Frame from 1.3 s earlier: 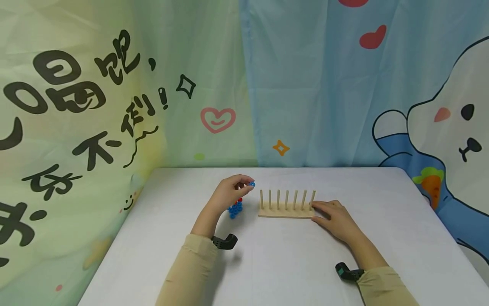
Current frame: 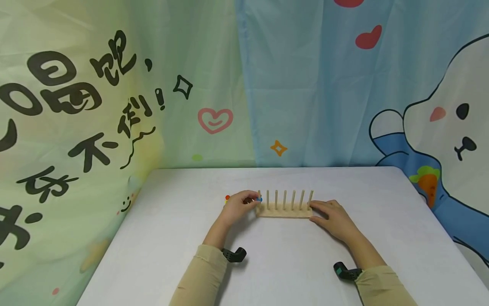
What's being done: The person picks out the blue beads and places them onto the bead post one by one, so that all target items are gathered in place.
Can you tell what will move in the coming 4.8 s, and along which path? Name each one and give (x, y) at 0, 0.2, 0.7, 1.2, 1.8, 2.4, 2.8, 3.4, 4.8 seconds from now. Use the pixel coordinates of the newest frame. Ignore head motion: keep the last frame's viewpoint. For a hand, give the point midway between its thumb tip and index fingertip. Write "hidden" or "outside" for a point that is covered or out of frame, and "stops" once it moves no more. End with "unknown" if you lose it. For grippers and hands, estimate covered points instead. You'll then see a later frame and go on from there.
blue bead: (225, 207) (225, 207) (225, 207) (225, 207) (225, 207) (225, 207) (224, 206) (224, 205) (239, 184)
left hand: (265, 198) (266, 200) (266, 204) (266, 206) (254, 197) (230, 201) (230, 204) (231, 204) (246, 184)

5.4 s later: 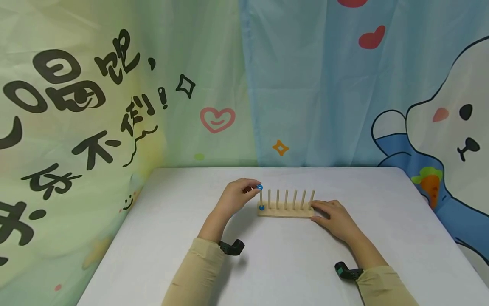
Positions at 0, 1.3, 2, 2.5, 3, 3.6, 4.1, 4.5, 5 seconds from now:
blue bead: (260, 187) (262, 200) (262, 206) stops
blue bead: hidden hidden hidden hidden hidden (230, 213) (228, 213) (226, 212) (234, 197)
left hand: (266, 186) (267, 199) (267, 204) (258, 201) (235, 208) (236, 212) (235, 212) (235, 211) (240, 197)

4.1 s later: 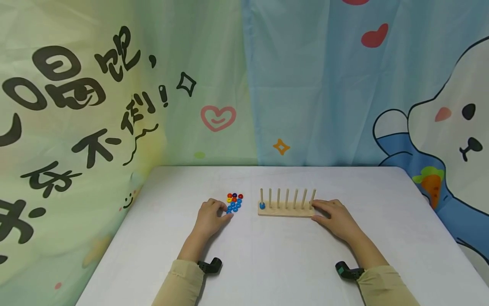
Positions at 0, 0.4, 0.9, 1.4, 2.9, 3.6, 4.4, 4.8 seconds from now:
blue bead: (228, 212) (227, 211) (234, 196) (249, 185) (262, 197) (262, 203) stops
left hand: (236, 211) (236, 210) (241, 196) (256, 185) (268, 196) (267, 202) (240, 200) (236, 204)

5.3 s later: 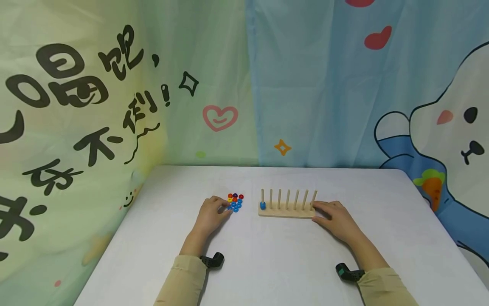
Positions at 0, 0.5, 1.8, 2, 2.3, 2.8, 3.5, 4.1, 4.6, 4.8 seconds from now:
blue bead: (230, 207) (230, 202) (262, 187) (263, 189) (263, 193) (263, 200) stops
left hand: (237, 207) (237, 201) (270, 187) (270, 188) (269, 192) (269, 199) (267, 200) (242, 203) (242, 208) (242, 208)

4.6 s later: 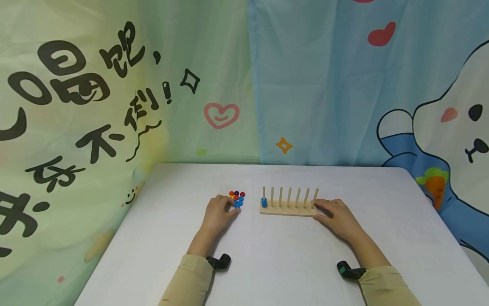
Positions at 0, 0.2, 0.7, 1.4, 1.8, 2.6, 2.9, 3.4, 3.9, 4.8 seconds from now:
blue bead: (237, 207) (237, 206) (236, 206) (241, 195) (251, 186) (264, 187) (264, 190) (264, 196) stops
left hand: (243, 206) (244, 206) (243, 206) (249, 195) (257, 186) (270, 186) (271, 190) (270, 196) (269, 196) (240, 202)

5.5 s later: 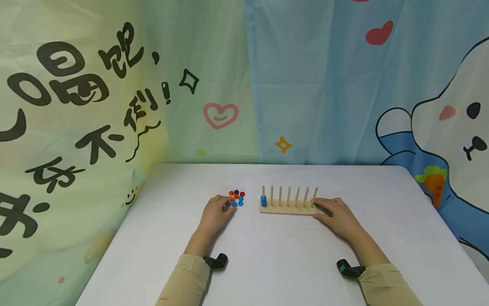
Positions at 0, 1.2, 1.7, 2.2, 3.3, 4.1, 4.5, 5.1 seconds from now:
blue bead: (235, 204) (243, 191) (256, 182) (263, 184) (263, 194) stops
left hand: (241, 203) (250, 190) (263, 182) (270, 184) (269, 194) (259, 194) (246, 199) (247, 202)

